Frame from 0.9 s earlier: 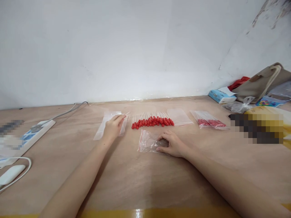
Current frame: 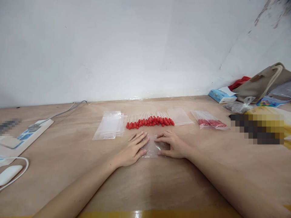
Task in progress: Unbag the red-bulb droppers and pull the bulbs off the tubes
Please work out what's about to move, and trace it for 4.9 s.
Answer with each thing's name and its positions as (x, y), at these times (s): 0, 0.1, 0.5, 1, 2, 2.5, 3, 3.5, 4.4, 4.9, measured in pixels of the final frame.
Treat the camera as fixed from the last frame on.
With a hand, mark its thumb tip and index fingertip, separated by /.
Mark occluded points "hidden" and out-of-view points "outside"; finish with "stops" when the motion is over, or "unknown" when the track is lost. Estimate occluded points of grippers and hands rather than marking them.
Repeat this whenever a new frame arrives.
clear zip bag: (154, 147) (153, 147) (159, 149) (183, 116) (183, 119) stops
clear zip bag: (215, 121) (215, 121) (215, 121) (215, 121) (188, 110) (145, 149) (142, 146) (142, 150) (141, 152) (145, 146)
left hand: (147, 151)/(152, 138) (146, 154)/(151, 139) (145, 151)/(148, 135) (142, 144)/(144, 132) (142, 144)/(144, 134) (151, 159)/(157, 144) (148, 150)/(150, 138) (149, 147)/(154, 146) (141, 142)/(147, 141) (148, 154)/(150, 140)
right hand: (160, 156)/(155, 143) (160, 156)/(156, 141) (162, 142)/(165, 140) (188, 117)/(192, 111) (194, 104)/(191, 105) (155, 140)/(154, 133) (152, 147)/(156, 134) (149, 151)/(153, 136) (158, 147)/(155, 143) (157, 146)/(153, 146)

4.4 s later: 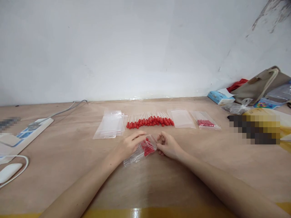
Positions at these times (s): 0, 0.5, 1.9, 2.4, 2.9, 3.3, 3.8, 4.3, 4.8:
clear zip bag: (141, 151) (145, 145) (147, 146) stops
bunch of red-bulb droppers: hidden (149, 142) (166, 112) (147, 120) hidden hidden hidden hidden hidden
bunch of red-bulb droppers: hidden hidden hidden hidden hidden hidden (151, 146) (151, 145) (156, 143)
left hand: (141, 141)/(148, 140) (148, 153)/(150, 139) (148, 155)/(152, 143) stops
right hand: (158, 147)/(155, 142) (157, 145)/(153, 145) (171, 114)/(174, 111) (144, 121)/(144, 120) (163, 137)/(164, 139) (155, 145)/(156, 145) (159, 144)/(158, 143) (157, 146)/(154, 142) (163, 144)/(163, 140)

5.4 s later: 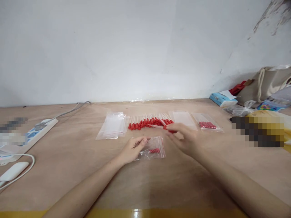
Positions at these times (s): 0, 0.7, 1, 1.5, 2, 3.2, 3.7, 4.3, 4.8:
bunch of red-bulb droppers: (160, 127) (140, 127) (136, 122) (129, 120) (134, 123) (131, 122) (130, 122) hidden hidden
bunch of red-bulb droppers: (150, 152) (150, 152) (150, 152) (150, 152) (150, 152) (150, 152) (150, 152) (159, 146) (176, 123)
left hand: (147, 140)/(151, 139) (143, 127)/(139, 123) (139, 120)/(137, 116) (133, 119)/(130, 115) (144, 121)/(141, 116) (137, 127)/(136, 120) (142, 147)/(146, 139) (147, 157)/(152, 145) (141, 150)/(145, 141)
right hand: (170, 134)/(167, 130) (161, 149)/(156, 144) (166, 141)/(162, 139) (165, 143)/(161, 141) (165, 143)/(161, 141) (165, 143)/(161, 142) (165, 150)/(167, 151) (165, 147)/(165, 147) (183, 122)/(184, 121)

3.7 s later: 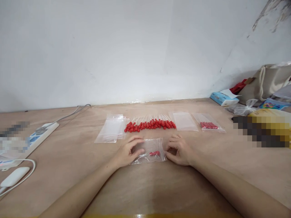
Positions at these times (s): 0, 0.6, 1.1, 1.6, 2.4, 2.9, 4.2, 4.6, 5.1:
clear zip bag: (147, 151) (152, 150) (151, 152) (150, 153) (150, 153) (150, 153) (185, 114) (184, 119) (184, 119)
bunch of red-bulb droppers: (150, 154) (160, 149) (176, 124) (152, 122) hidden hidden hidden hidden hidden
left hand: (143, 150)/(146, 141) (148, 160)/(152, 147) (142, 152)/(145, 143) (136, 127)/(132, 121) (135, 125)/(133, 122) (132, 124)/(133, 124) (136, 124)/(136, 122) (137, 125)/(133, 120) (138, 124)/(135, 121)
right hand: (166, 152)/(168, 153) (166, 149)/(166, 149) (184, 123)/(185, 122) (150, 122)/(150, 121) (200, 123)/(203, 122) (175, 142)/(180, 143) (197, 115)/(199, 110) (199, 125)/(193, 120) (215, 120)/(221, 121)

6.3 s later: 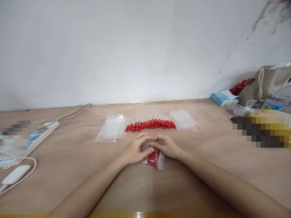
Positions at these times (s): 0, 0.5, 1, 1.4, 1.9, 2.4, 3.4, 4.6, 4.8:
clear zip bag: (151, 157) (143, 150) (143, 157) (146, 155) (146, 153) (146, 151) (146, 149) stops
left hand: (152, 148)/(154, 138) (149, 155)/(150, 140) (153, 147)/(157, 150) (153, 145)/(156, 148) (148, 143)/(156, 145) (154, 162)/(155, 140) (153, 161)/(154, 139) stops
right hand: (152, 144)/(154, 143) (152, 151)/(157, 142) (152, 152)/(162, 144) (154, 146)/(160, 142) (158, 146)/(160, 141) (156, 150)/(153, 148) (159, 140)/(161, 140) (158, 145)/(155, 141) (163, 138)/(161, 135)

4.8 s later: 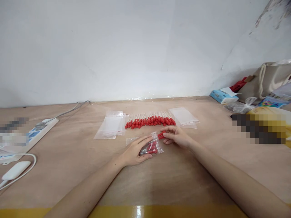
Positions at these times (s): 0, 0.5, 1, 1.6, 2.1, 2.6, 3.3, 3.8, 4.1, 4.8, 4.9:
bunch of red-bulb droppers: (158, 137) (174, 107) (144, 118) hidden hidden hidden hidden hidden hidden hidden hidden
bunch of red-bulb droppers: hidden hidden hidden hidden hidden hidden (153, 144) (161, 142) (162, 142) (171, 136) (174, 131)
left hand: (152, 156)/(153, 138) (152, 157)/(157, 141) (153, 158)/(156, 141) (146, 149)/(149, 141) (149, 154)/(152, 137) (150, 155)/(153, 137) (150, 154)/(152, 137) (151, 155)/(156, 143) stops
right hand: (162, 135)/(160, 132) (180, 105)/(178, 103) (143, 117)/(140, 116) (160, 138)/(161, 139) (157, 146)/(156, 145) (161, 144)/(157, 142) (161, 143)/(156, 144) (166, 144)/(162, 141) (168, 144)/(164, 142) (178, 138)/(176, 133) (181, 131)/(179, 126)

